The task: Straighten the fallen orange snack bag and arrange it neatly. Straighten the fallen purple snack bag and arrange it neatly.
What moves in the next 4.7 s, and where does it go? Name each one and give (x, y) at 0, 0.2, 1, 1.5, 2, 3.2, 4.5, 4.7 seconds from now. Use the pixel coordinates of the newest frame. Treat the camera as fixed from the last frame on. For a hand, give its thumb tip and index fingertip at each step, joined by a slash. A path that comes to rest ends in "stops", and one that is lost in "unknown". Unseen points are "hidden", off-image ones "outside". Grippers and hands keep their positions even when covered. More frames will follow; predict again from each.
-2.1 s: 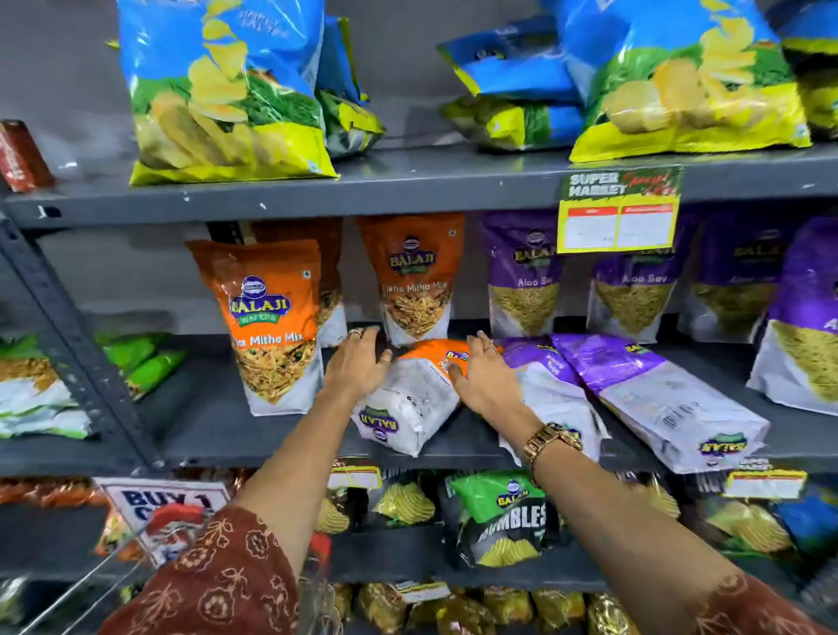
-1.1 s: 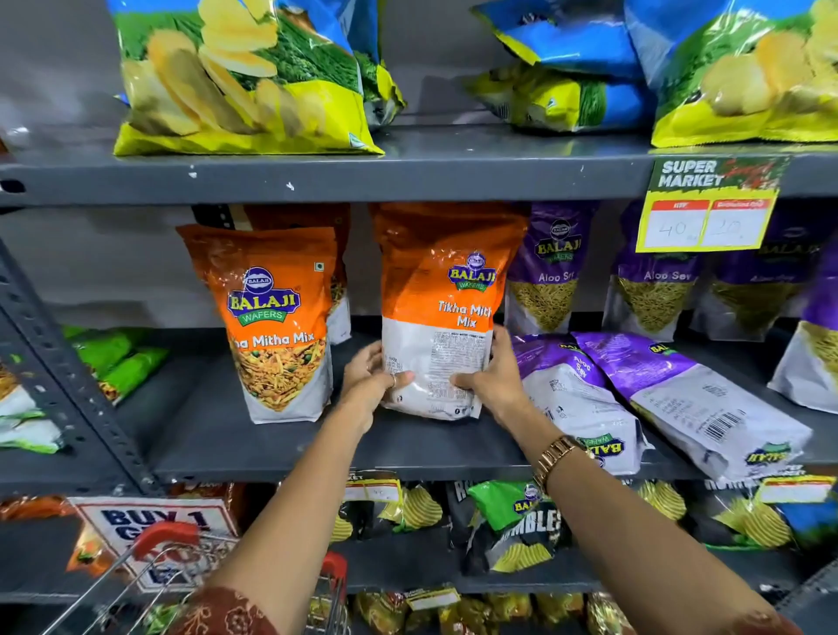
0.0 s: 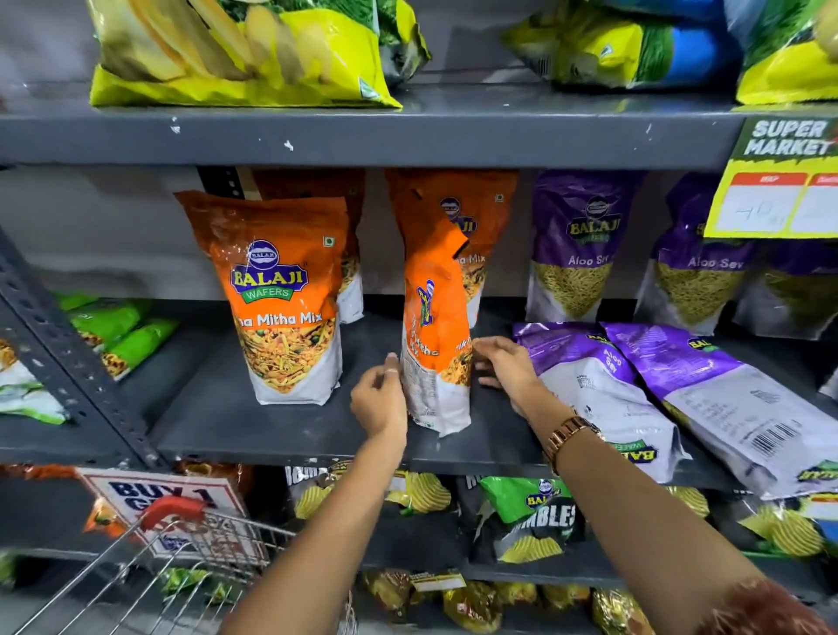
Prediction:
orange Balaji Tikha Mitha Mix bag: (437, 330) (438, 330) (439, 301) stops
purple Balaji Aloo Sev bag: (596, 397) (596, 397) (596, 397) (596, 397) (596, 399) (617, 333) (612, 328) (610, 327)
left hand: (391, 358)/(402, 371) (417, 386)/(419, 379) (398, 349)/(395, 341) (456, 379)/(460, 384) (583, 388)/(553, 398) (536, 339)/(541, 334) (593, 387)/(557, 376) (602, 394)/(559, 382)
right hand: (472, 342)/(470, 347) (463, 334)/(453, 335) (472, 340)/(479, 350) (603, 332)/(597, 327) (604, 382)/(615, 394) (663, 397)/(667, 389) (657, 373)/(636, 380) (656, 361)/(631, 384)

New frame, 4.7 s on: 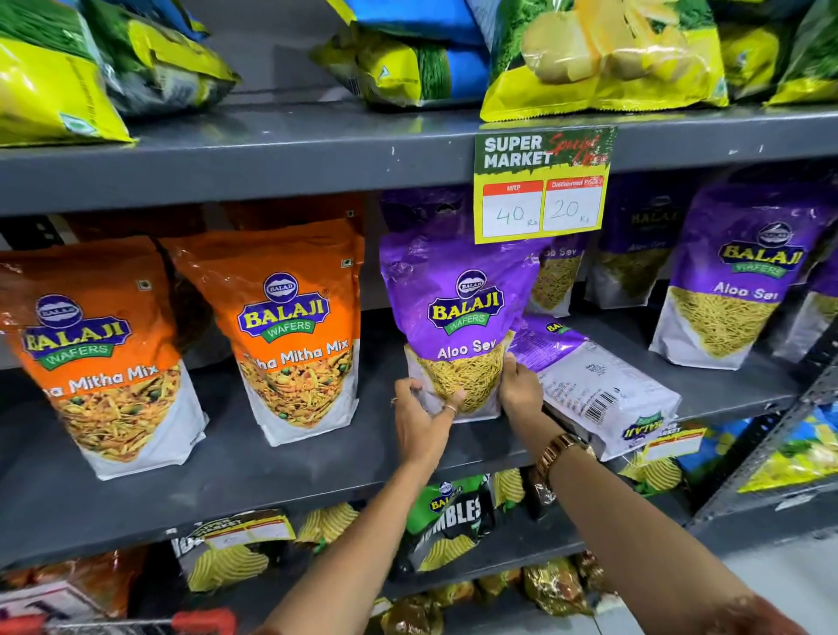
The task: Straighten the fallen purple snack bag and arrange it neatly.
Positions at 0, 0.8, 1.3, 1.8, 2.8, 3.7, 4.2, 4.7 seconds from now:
purple Balaji Aloo Sev bag: (596, 382) (596, 382) (582, 382) (606, 292) (627, 308) (614, 294) (612, 290) (618, 288)
left hand: (465, 392)/(427, 387) (511, 396)/(515, 414) (568, 375)/(547, 385) (588, 325)/(575, 302) (572, 332)/(583, 332) (607, 356)/(558, 343) (610, 344)/(551, 338) (621, 356)/(590, 348)
right hand: (512, 351)/(499, 374) (613, 327)/(611, 334) (592, 353)/(595, 364) (624, 306)/(625, 293) (656, 332)/(644, 332) (624, 350)/(616, 338) (623, 343)/(616, 332) (705, 347)/(693, 344)

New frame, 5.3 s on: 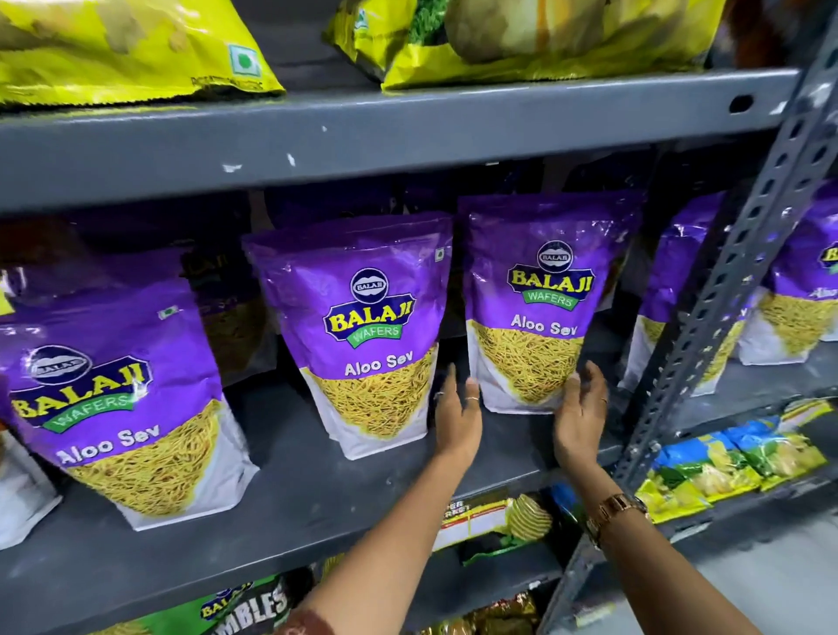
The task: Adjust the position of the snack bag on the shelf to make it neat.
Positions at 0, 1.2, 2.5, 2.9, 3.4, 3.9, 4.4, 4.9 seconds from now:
purple Balaji Aloo Sev bag: (111, 406) (111, 406) (111, 406) (111, 406) (111, 406) (144, 405) (164, 393) (145, 389)
left hand: (471, 379)/(452, 363) (394, 429)/(398, 424) (283, 318)/(306, 335) (271, 388)/(274, 378) (42, 434)/(43, 437) (28, 390)/(34, 385) (90, 446)/(139, 430) outside/(34, 463)
right hand: (574, 376)/(585, 363) (502, 383)/(499, 377) (447, 309)/(427, 328) (439, 342)/(440, 334) (226, 366)/(238, 354) (232, 341)/(239, 337) (224, 418)/(242, 406) (204, 420)/(228, 396)

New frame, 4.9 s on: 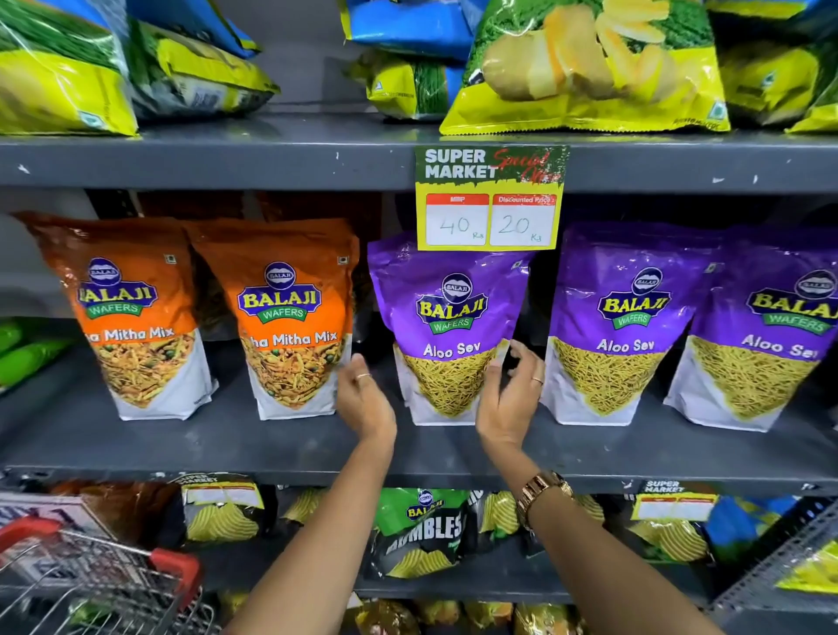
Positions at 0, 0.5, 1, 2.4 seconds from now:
left hand: (353, 360)/(364, 360) (230, 339)/(230, 350) (242, 333)/(252, 332) (398, 353)/(382, 333)
right hand: (497, 357)/(506, 345) (381, 340)/(380, 331) (336, 333)/(343, 328) (479, 351)/(500, 350)

